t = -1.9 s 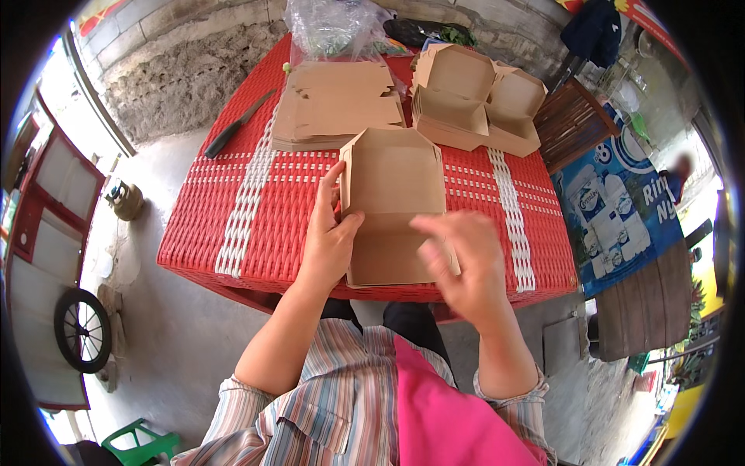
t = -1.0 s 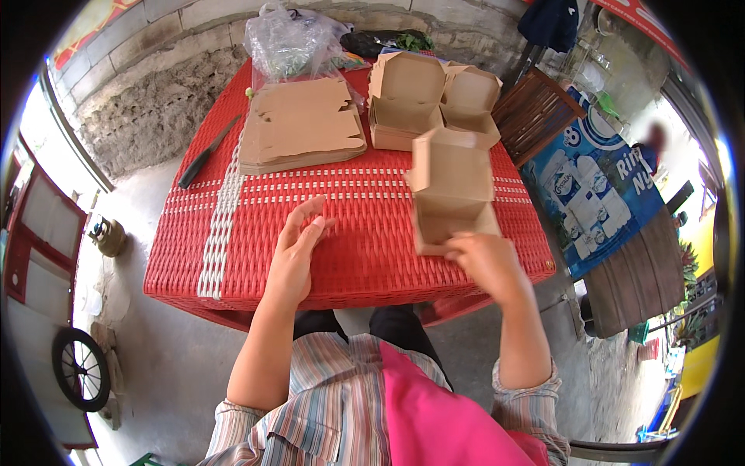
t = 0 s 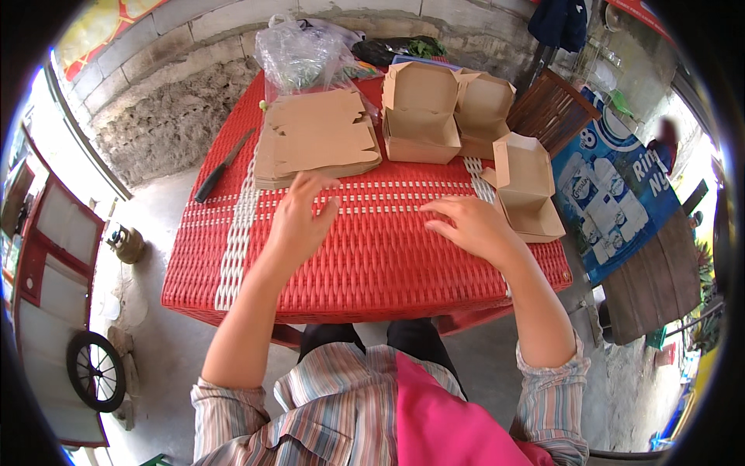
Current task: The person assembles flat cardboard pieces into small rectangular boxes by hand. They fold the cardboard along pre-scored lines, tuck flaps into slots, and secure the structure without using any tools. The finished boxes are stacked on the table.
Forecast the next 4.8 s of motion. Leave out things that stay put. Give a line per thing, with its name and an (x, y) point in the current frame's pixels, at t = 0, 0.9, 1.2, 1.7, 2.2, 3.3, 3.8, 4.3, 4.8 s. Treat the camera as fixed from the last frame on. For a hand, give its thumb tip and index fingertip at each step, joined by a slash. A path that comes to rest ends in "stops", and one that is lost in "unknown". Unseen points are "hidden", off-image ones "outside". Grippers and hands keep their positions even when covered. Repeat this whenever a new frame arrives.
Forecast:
die-cut cardboard box blank: (317, 133) (311, 131) (311, 131) (295, 97) (288, 131) (303, 134) (306, 119) (372, 221) (374, 230)
left hand: (333, 201)/(333, 184) (306, 176)/(304, 162) (307, 173)/(305, 163) (274, 151)/(289, 122) (296, 164)/(286, 147) (294, 180)/(296, 170) (286, 159)/(289, 151) (357, 323)/(371, 298) (356, 318)/(361, 304)
right hand: (431, 224)/(428, 211) (404, 198)/(401, 195) (405, 198)/(402, 195) (405, 198)/(402, 193) (406, 198)/(402, 194) (340, 178)/(336, 160) (344, 147)/(330, 137) (434, 307)/(422, 288) (416, 315)/(409, 298)

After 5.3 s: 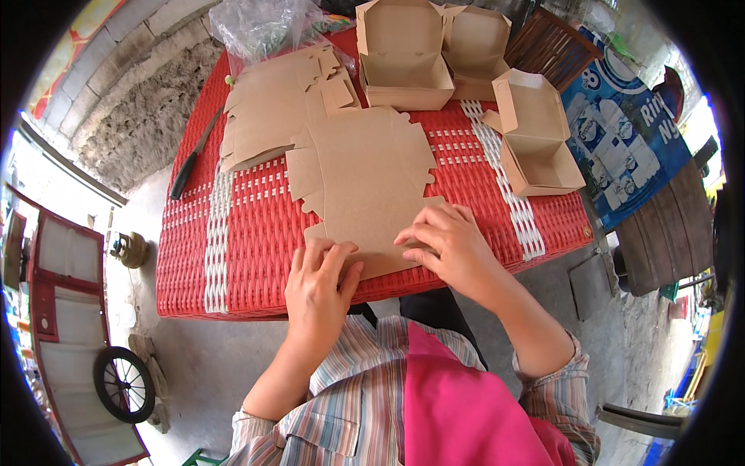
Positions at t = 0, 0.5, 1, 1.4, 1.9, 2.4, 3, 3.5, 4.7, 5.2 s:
die-cut cardboard box blank: (364, 186) (368, 194) (369, 199) (372, 194) (394, 246) (401, 217) (389, 214) (385, 216) (400, 276) (400, 248)
left hand: (352, 266)/(350, 252) (366, 316)/(374, 277) (325, 322)/(338, 290) (339, 294)/(327, 257) (336, 330)/(361, 302) (368, 258)/(318, 219) (360, 261)/(349, 220) (364, 307)/(373, 274) (338, 350)/(356, 334) (343, 297)/(343, 273)
right hand: (408, 250)/(406, 241) (398, 306)/(386, 278) (446, 280)/(437, 264) (469, 270)/(485, 221) (469, 283)/(443, 269) (462, 246)/(487, 200) (449, 259)/(444, 226) (405, 298)/(394, 274) (470, 291)/(443, 275) (455, 285)/(450, 275)

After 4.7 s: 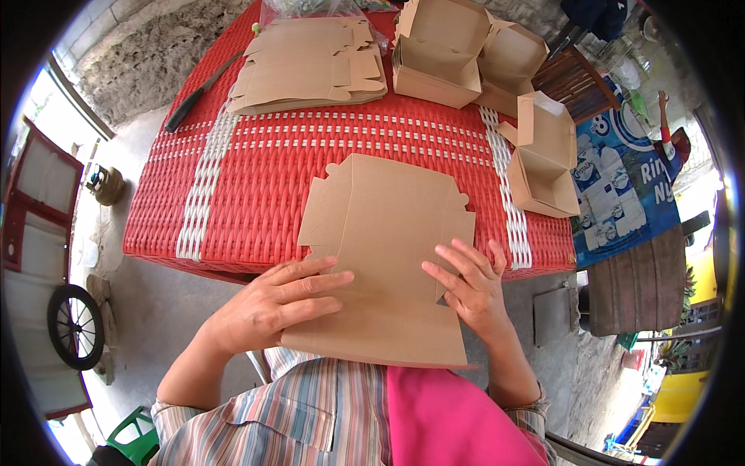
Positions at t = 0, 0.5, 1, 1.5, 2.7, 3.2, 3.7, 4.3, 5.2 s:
die-cut cardboard box blank: (390, 256) (395, 228) (402, 196) (397, 196) (396, 198) (412, 193) (390, 296) (422, 143) (376, 162)
left hand: (312, 321)/(336, 307) (328, 266)/(333, 240) (357, 222)/(319, 157) (350, 261)/(367, 239) (318, 236)/(311, 208) (318, 251)/(314, 232) (303, 288)/(349, 283) (332, 228)/(329, 200) (355, 256)/(364, 224)
right hand: (452, 288)/(431, 265) (441, 278)/(439, 266) (442, 241)/(459, 247) (387, 279)/(386, 248) (441, 274)/(465, 246) (449, 281)/(448, 263) (448, 284)/(430, 269) (459, 237)/(454, 201) (379, 262)/(383, 230)

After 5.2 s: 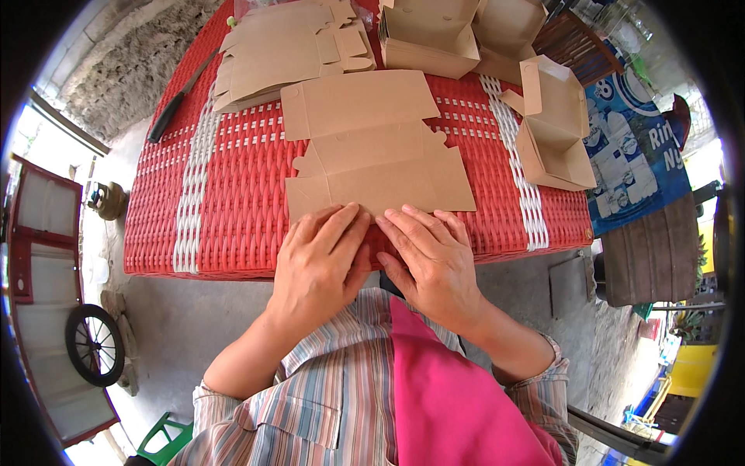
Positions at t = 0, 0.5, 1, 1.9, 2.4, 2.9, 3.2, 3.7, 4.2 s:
die-cut cardboard box blank: (372, 147) (370, 153) (373, 148) (344, 194) (362, 190) (360, 193) (357, 184) (357, 177) (361, 183)
left hand: (359, 251)/(365, 216) (340, 268)/(341, 229) (309, 274)/(317, 231) (325, 286)/(318, 237) (306, 292)/(293, 243) (269, 275)/(267, 258) (272, 260)/(274, 251) (271, 238)/(267, 226) (296, 283)/(296, 252)
right hand: (385, 256)/(386, 221) (416, 233)/(416, 220) (460, 180)/(474, 166) (416, 287)/(452, 218) (336, 288)/(316, 244) (343, 275)/(328, 253) (343, 262)/(339, 253) (331, 232)/(326, 214) (339, 278)/(311, 248)

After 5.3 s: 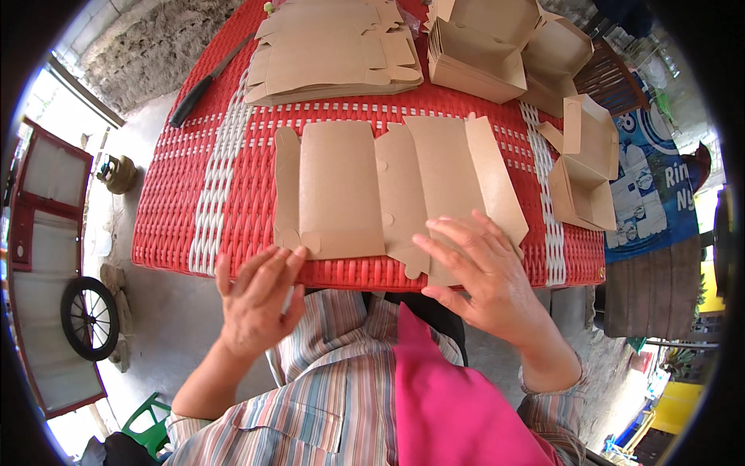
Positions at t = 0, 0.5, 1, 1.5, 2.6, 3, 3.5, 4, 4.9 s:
die-cut cardboard box blank: (396, 192) (379, 204) (374, 207) (370, 201) (373, 208) (374, 211) (375, 210) (373, 209) (438, 310)
left hand: (294, 288)/(298, 252) (392, 304)/(396, 258) (384, 276)/(390, 258) (385, 290)/(405, 268) (381, 306)/(401, 271) (377, 305)/(399, 273) (378, 307)/(398, 273) (377, 307)/(399, 269) (362, 294)/(359, 290)
right hand: (428, 290)/(419, 242) (433, 311)/(416, 275) (457, 271)/(448, 251) (446, 267)/(433, 244) (463, 307)/(455, 270) (484, 285)/(478, 263) (482, 278)/(473, 259) (504, 283)/(495, 267) (488, 296)/(491, 268)

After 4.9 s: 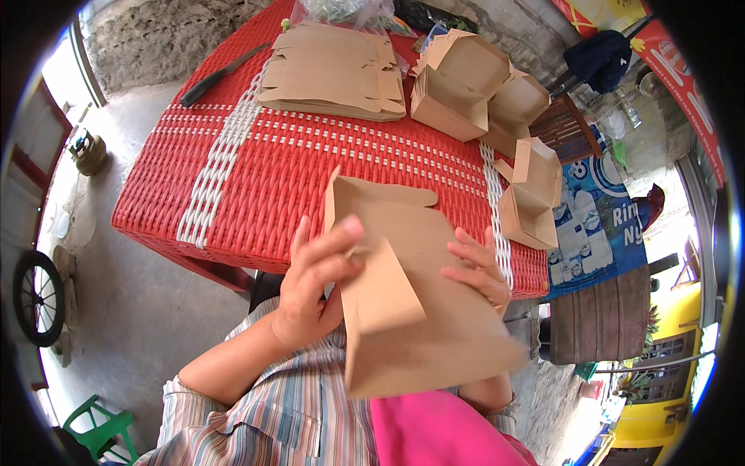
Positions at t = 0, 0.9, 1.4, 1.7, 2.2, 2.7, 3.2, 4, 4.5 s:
die-cut cardboard box blank: (410, 289) (395, 222) (394, 207) (393, 213) (392, 217) (395, 219) (400, 221) (409, 215) (412, 218)
left hand: (342, 275)/(347, 262) (310, 283)/(321, 264) (313, 242)/(318, 221) (319, 270)/(326, 245) (296, 290)/(309, 258) (281, 285)/(298, 258) (262, 278)/(280, 253) (370, 292)/(390, 261) (371, 289)/(393, 260)
right hand: (449, 282)/(452, 257) (384, 287)/(369, 264) (369, 230)/(365, 210) (365, 276)/(343, 241) (363, 282)/(343, 250) (387, 293)/(385, 263) (410, 285)/(406, 266) (409, 265)/(406, 255) (433, 297)/(428, 273)

